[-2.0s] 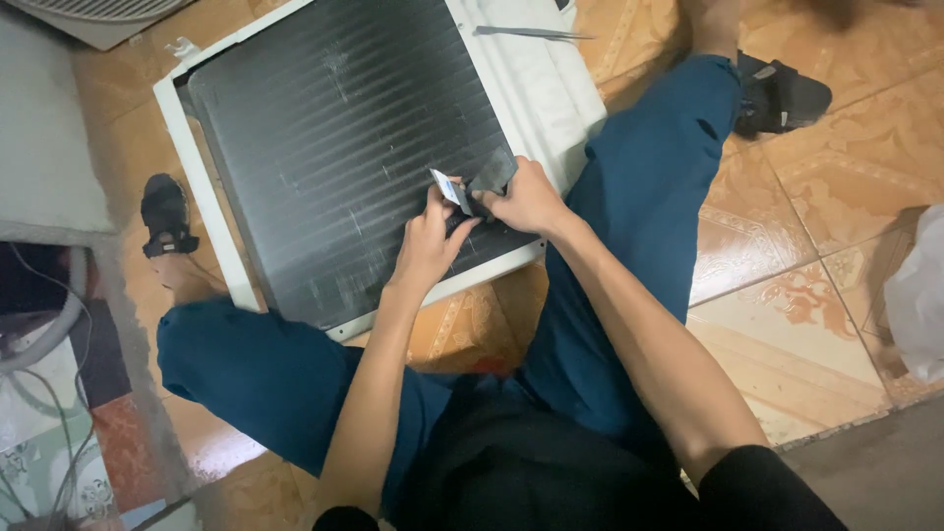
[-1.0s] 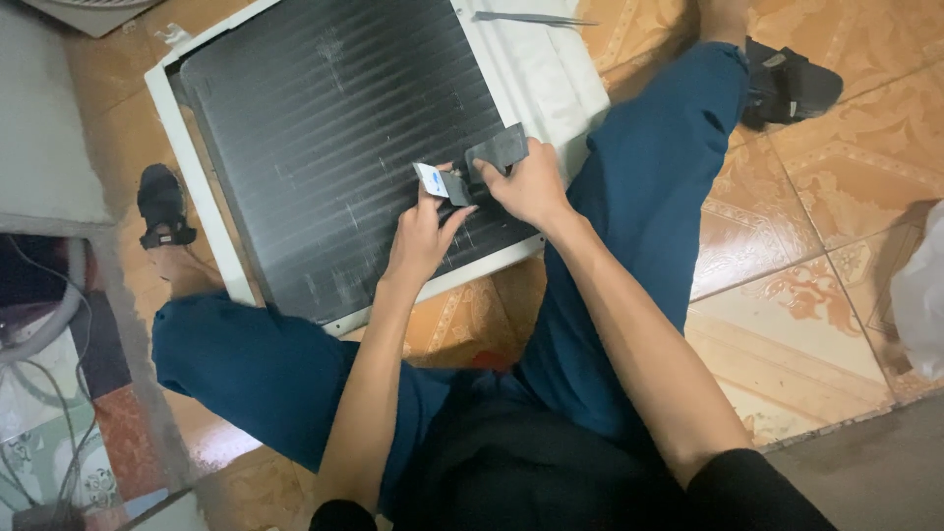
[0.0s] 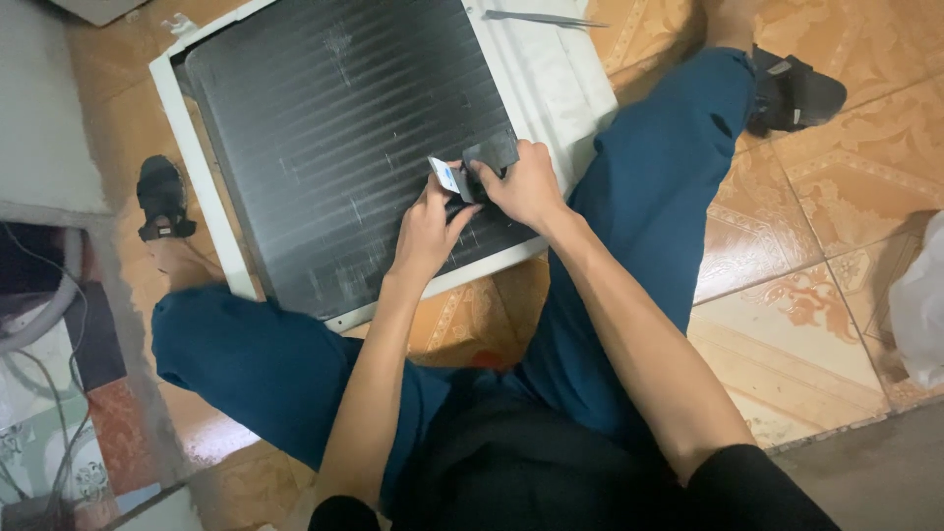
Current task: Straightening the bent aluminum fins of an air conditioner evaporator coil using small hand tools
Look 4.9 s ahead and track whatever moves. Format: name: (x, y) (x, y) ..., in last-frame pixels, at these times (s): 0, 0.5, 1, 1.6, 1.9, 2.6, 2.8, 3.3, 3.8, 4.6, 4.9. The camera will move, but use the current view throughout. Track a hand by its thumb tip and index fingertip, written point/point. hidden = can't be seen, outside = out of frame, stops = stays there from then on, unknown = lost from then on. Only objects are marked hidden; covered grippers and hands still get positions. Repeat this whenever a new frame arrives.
bent metal strip with white and blue label: (454, 180) (455, 179) (456, 179) (453, 176) (455, 179) (465, 176) (458, 174) (390, 185) (422, 189) (433, 191) (435, 189)
flat gray metal scraper plate: (491, 155) (492, 155) (491, 157) (478, 158) (494, 168) (502, 164) (508, 156) (529, 136) (519, 141) stops
left hand: (483, 206)/(448, 168) (484, 206)/(453, 176) (484, 206)/(451, 167) (474, 208)/(444, 165) (481, 206)/(447, 164) (484, 204)/(456, 165) (485, 205)/(454, 163) (442, 195)/(410, 160) (422, 180)/(419, 168) (430, 181)/(429, 169) (434, 179)/(433, 169)
right hand: (477, 165)/(494, 176) (480, 163)/(494, 175) (478, 165)/(491, 177) (476, 179)/(494, 176) (482, 175)/(503, 191) (489, 184)/(487, 186) (484, 181)/(497, 154) (510, 144)/(513, 139) (510, 140)/(513, 153) (502, 137)/(509, 160) (502, 139)/(506, 157)

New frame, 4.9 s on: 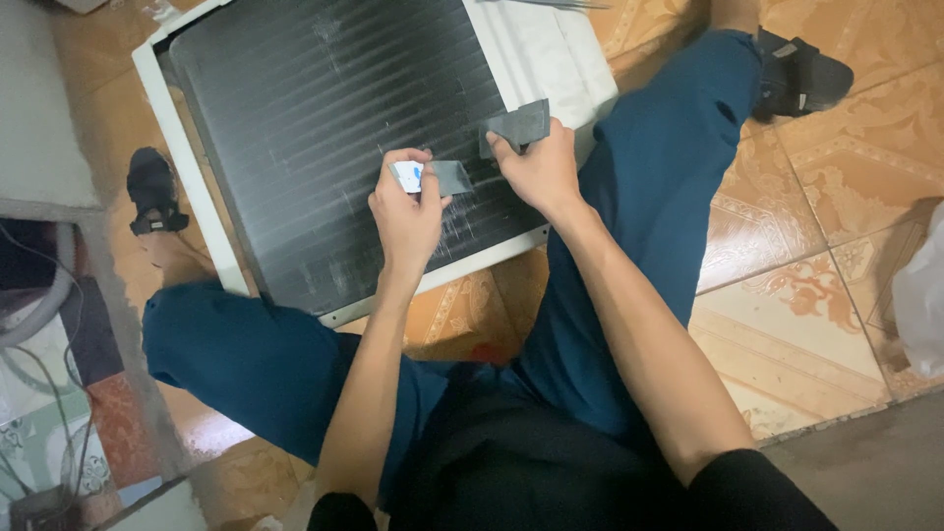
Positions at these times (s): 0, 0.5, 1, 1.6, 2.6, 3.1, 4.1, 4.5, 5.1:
bent metal strip with white and blue label: (432, 177) (439, 173) (432, 160) (449, 149) (442, 165) (448, 156) (435, 170) (441, 173) (445, 169)
flat gray metal scraper plate: (515, 127) (511, 129) (512, 130) (510, 133) (504, 133) (500, 137) (494, 143) stops
left hand: (430, 167)/(430, 156) (438, 165)/(440, 151) (427, 152)/(431, 140) (448, 143)/(452, 137) (437, 160)/(444, 150) (450, 153)/(453, 140) (435, 160)/(443, 144) stops
right hand: (500, 124)/(505, 144) (499, 133)/(501, 144) (500, 133)/(501, 142) (499, 135)/(504, 141) (492, 141)/(501, 145) (481, 148)/(494, 149) (484, 156)/(501, 168) (486, 155)/(499, 171) (473, 161)/(493, 167)

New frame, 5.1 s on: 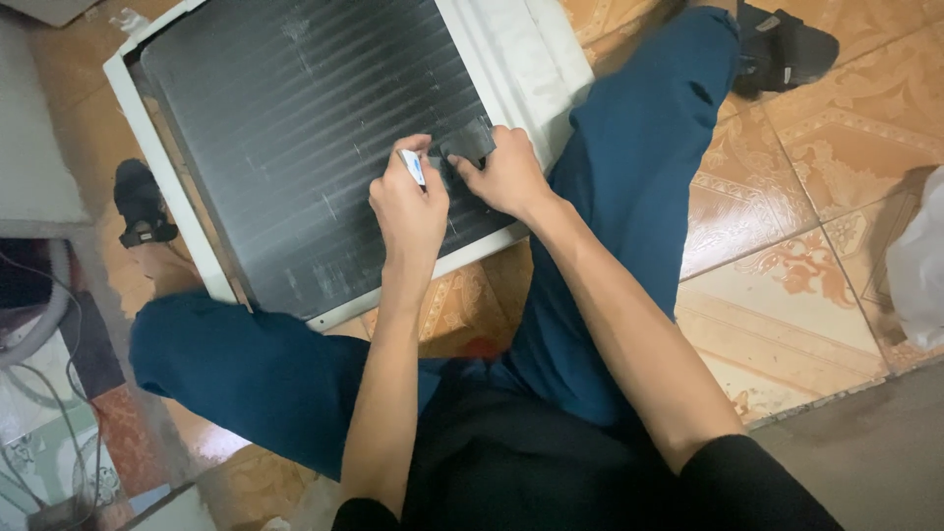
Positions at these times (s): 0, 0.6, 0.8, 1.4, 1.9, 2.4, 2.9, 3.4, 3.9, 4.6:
bent metal strip with white and blue label: (422, 168) (422, 165) (420, 166) (418, 168) (422, 166) (398, 176) (401, 186) (352, 185) (407, 185) (412, 174)
flat gray metal scraper plate: (468, 143) (468, 146) (470, 142) (462, 150) (478, 130) (487, 127) (472, 144) (483, 138) (490, 132) (479, 133)
left hand: (417, 159)/(424, 140) (423, 158)/(423, 140) (422, 159)/(422, 140) (421, 162)/(423, 142) (424, 162)/(428, 144) (394, 164)/(394, 142) (397, 174)/(397, 156) (374, 185)/(334, 164) (418, 184)/(405, 171) (421, 174)/(412, 161)
right hand: (452, 158)/(473, 163) (447, 166)/(472, 161) (458, 156)/(475, 157) (446, 170)/(466, 156) (463, 148)/(471, 117) (478, 137)/(483, 135) (461, 149)/(472, 163) (475, 144)/(484, 149) (479, 134)/(489, 148) (472, 142)/(484, 158)

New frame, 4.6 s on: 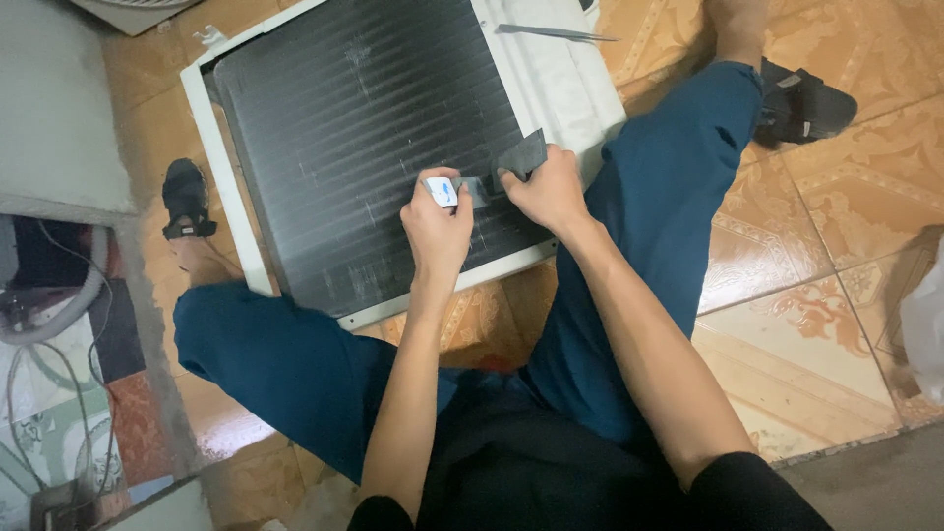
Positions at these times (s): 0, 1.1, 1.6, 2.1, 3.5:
left hand: (463, 191)/(456, 178) (469, 170)/(462, 158) (461, 170)/(469, 172) (468, 179)/(469, 188) (469, 176)/(466, 185)
right hand: (511, 165)/(522, 181) (504, 166)/(519, 184) (501, 170)/(520, 186) (500, 166)/(519, 174) (491, 187)/(505, 172)

